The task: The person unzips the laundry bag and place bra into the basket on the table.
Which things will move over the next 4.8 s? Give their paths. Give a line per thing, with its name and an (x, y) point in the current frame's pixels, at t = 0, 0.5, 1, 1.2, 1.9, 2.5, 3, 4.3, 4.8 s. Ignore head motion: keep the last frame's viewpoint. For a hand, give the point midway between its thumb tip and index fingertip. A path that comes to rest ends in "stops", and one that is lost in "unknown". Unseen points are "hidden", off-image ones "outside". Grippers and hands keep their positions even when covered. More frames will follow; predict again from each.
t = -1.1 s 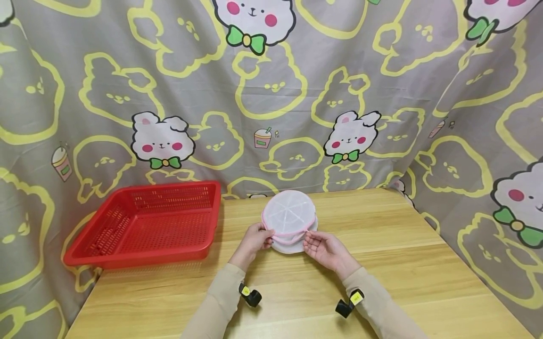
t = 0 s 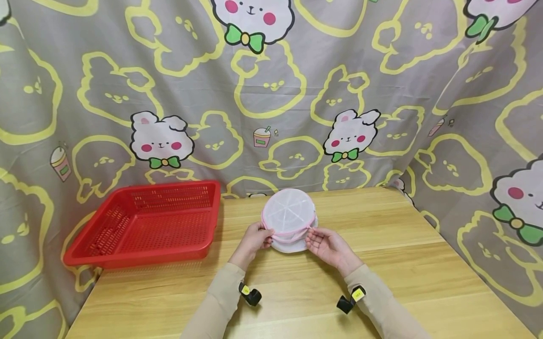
right hand: (313, 231) (315, 229) (317, 229) (317, 228) (319, 226) (319, 225) (321, 224) stops

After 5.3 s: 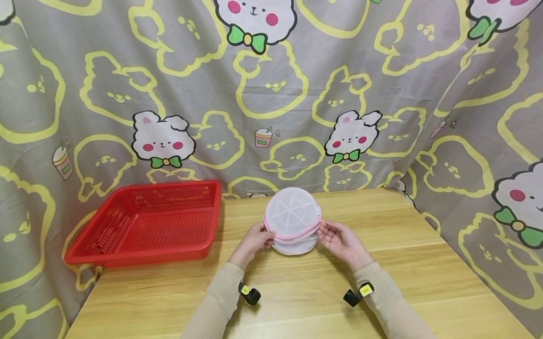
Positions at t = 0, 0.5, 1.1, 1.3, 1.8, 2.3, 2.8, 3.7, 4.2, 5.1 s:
right hand: (325, 223) (326, 227) (330, 230) (335, 228) (340, 224) (340, 224) (341, 223) (341, 217) (344, 198) (303, 215)

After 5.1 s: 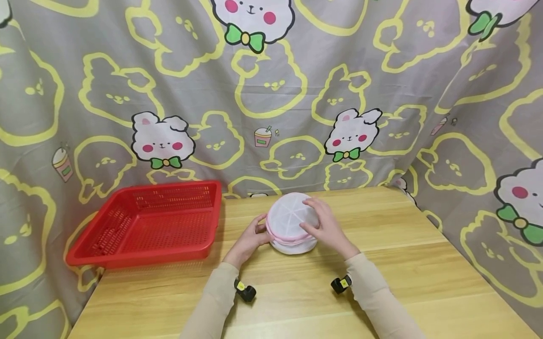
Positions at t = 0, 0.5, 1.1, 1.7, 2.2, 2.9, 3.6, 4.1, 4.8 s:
right hand: (303, 214) (297, 225) (298, 227) (300, 221) (303, 217) (310, 211) (318, 207) (323, 205) (333, 200)

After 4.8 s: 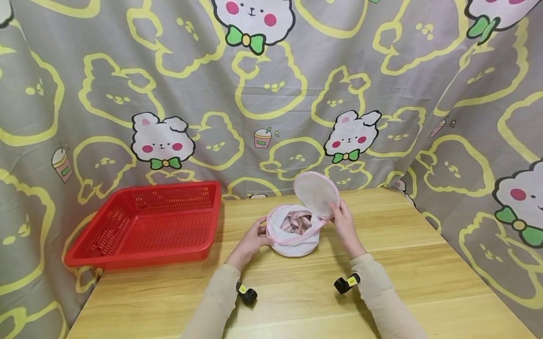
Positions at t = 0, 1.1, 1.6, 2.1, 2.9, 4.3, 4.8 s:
right hand: (332, 201) (346, 195) (351, 196) (351, 202) (355, 205) (366, 209) (376, 207)

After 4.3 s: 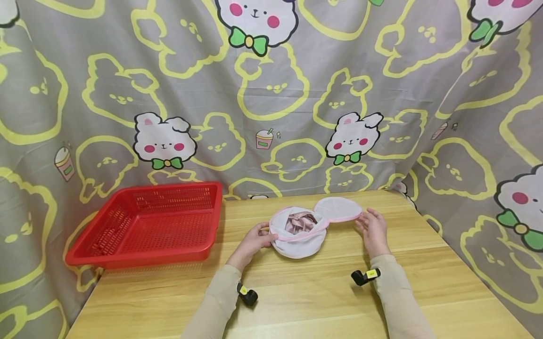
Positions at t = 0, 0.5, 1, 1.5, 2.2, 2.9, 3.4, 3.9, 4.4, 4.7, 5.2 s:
left hand: (275, 231) (274, 231) (274, 231) (274, 231) (275, 231) (275, 232) (275, 232) (275, 230) (271, 219) (277, 216) (287, 212)
right hand: (367, 211) (377, 209) (375, 203) (347, 209) (334, 220) (329, 231) (325, 231) stops

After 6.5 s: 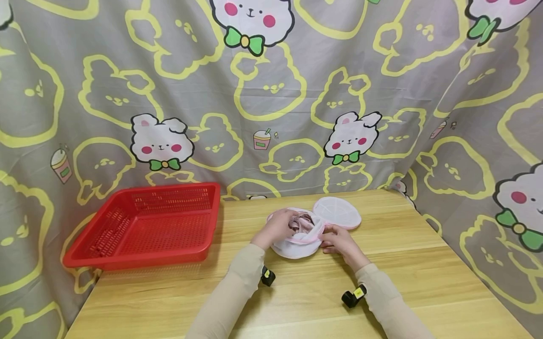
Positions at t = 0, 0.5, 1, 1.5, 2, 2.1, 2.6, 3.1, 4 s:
left hand: (297, 225) (298, 224) (298, 227) (297, 230) (293, 228) (293, 228) (293, 224) (291, 220) (288, 209)

